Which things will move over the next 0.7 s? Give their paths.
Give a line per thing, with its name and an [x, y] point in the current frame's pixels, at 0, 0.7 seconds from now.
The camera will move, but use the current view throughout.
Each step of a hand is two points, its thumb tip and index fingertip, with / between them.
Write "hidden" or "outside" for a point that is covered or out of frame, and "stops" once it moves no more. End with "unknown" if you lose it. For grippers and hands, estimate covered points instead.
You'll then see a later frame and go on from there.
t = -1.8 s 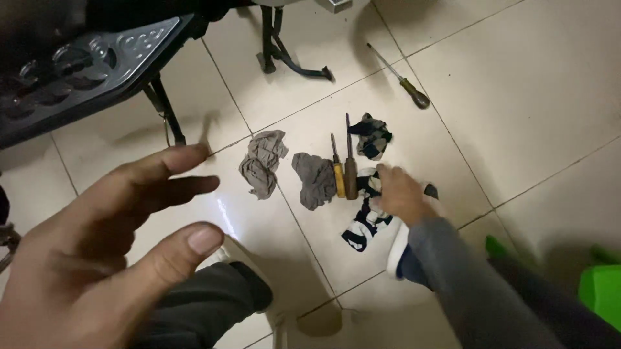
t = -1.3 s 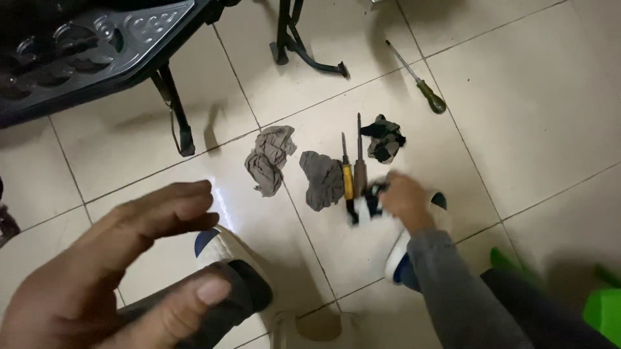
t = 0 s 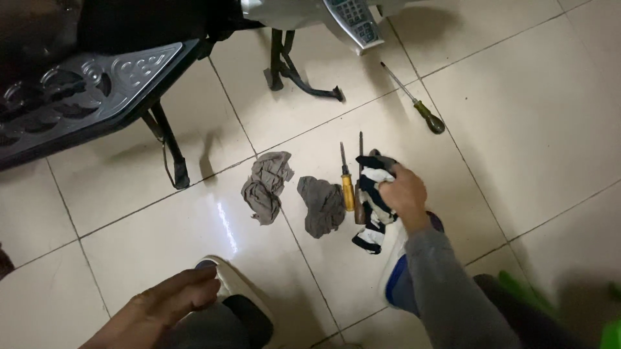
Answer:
left hand: [209, 326]/[223, 291] [244, 335]/[233, 274]
right hand: [376, 185]/[387, 172] [356, 205]/[376, 181]

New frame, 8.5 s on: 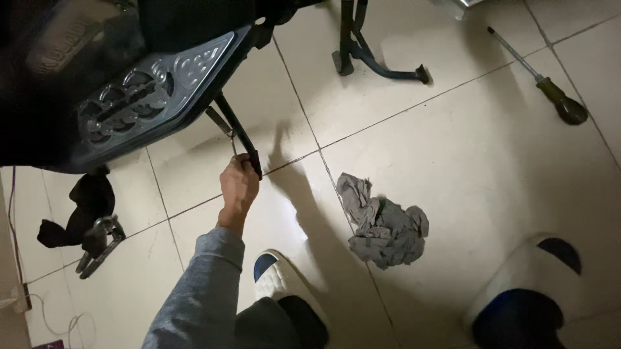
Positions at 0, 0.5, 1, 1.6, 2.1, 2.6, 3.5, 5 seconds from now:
black-and-white striped cloth bundled with screwdrivers: hidden hidden [494, 258] [395, 199] [398, 212] [398, 212] hidden hidden
left hand: [246, 162]/[250, 159] [249, 163]/[251, 159] [239, 161]/[240, 156] [240, 161]/[243, 155] [231, 209]/[218, 199] outside/[164, 322] outside outside

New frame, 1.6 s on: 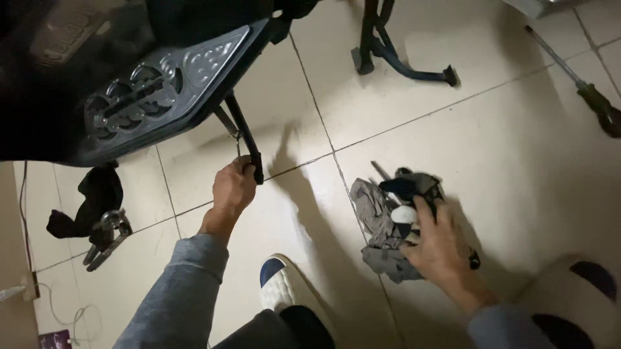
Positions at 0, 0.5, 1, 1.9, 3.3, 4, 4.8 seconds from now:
black-and-white striped cloth bundled with screwdrivers: [412, 213] [416, 230] [416, 230] hidden hidden hidden hidden
left hand: [249, 167]/[252, 159] [238, 218]/[225, 206] outside/[165, 331] outside outside outside outside
right hand: [399, 247]/[417, 197] [458, 242]/[452, 181] unknown

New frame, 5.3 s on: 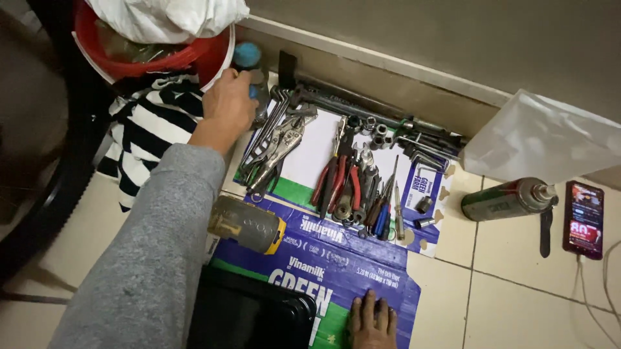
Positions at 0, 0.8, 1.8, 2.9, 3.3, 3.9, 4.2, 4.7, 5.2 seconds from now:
brown oil squeeze bottle with yellow nozzle: [236, 90] [236, 90] [235, 82] [237, 79] [241, 77] [305, 265] outside outside hidden
small clear plastic bottle with blue cap: [256, 100] [332, 110] [326, 109] [326, 109] [326, 109] [326, 109] [326, 109] [326, 109] hidden
left hand: [256, 103]/[249, 82] [334, 105]/[327, 88] [250, 86]/[224, 73] [249, 75]/[234, 70] [254, 74]/[240, 66] [316, 278]/[285, 250] outside outside unknown
right hand: [354, 316]/[358, 298] [357, 316]/[358, 298] [356, 312]/[358, 298] [357, 312]/[359, 298] [360, 315]/[360, 297] [365, 333]/[362, 296] outside unknown

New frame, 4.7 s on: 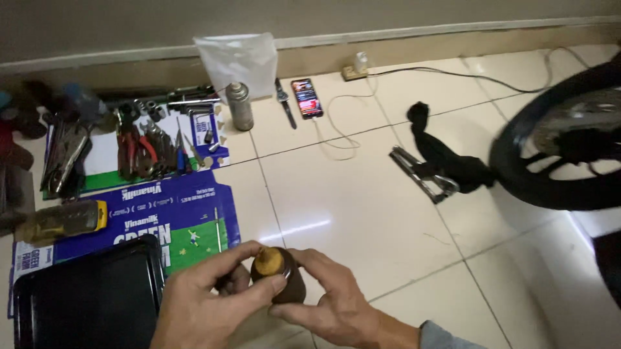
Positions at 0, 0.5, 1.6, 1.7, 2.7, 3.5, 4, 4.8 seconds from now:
brown oil squeeze bottle with yellow nozzle: [278, 275] outside outside outside outside outside outside outside
left hand: [278, 278]/[268, 247] outside outside outside outside outside outside outside
right hand: [274, 312]/[278, 252] outside outside outside outside outside outside outside

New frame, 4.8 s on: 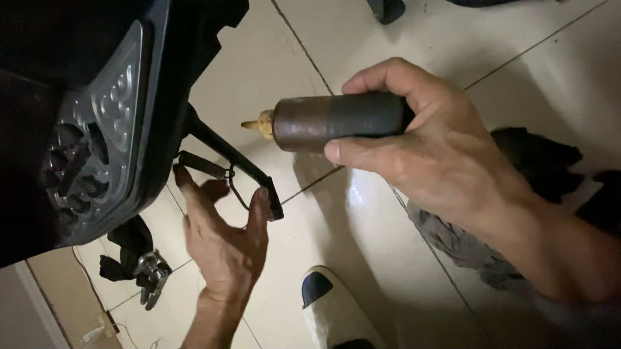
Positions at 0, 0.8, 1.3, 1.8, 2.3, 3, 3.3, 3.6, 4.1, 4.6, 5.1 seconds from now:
brown oil squeeze bottle with yellow nozzle: [335, 121] [336, 123] [280, 106] [270, 108] [300, 105] [332, 112] [319, 108] [302, 104] [284, 103] [263, 98] [253, 85]
black scooter side kickstand with spring: [235, 160] [235, 156] [237, 159] [237, 162] [254, 151] [234, 156] [243, 155] [248, 153] [235, 160] stops
left hand: [264, 194]/[179, 170] [249, 162]/[179, 125] [273, 195]/[239, 181] [280, 200]/[277, 184] [305, 185]/[300, 176] [280, 197]/[277, 188] [295, 189]/[289, 180] [305, 184]/[298, 178] [279, 198]/[277, 195] stops
right hand: [334, 153]/[343, 106] [336, 152]/[346, 111] [278, 135]/[289, 92] [270, 136]/[281, 96] [299, 129]/[313, 84] [331, 144]/[342, 100] [319, 136]/[329, 92] [302, 130]/[313, 87] [291, 134]/[296, 86] [269, 130]/[275, 76] [256, 115]/[260, 60]

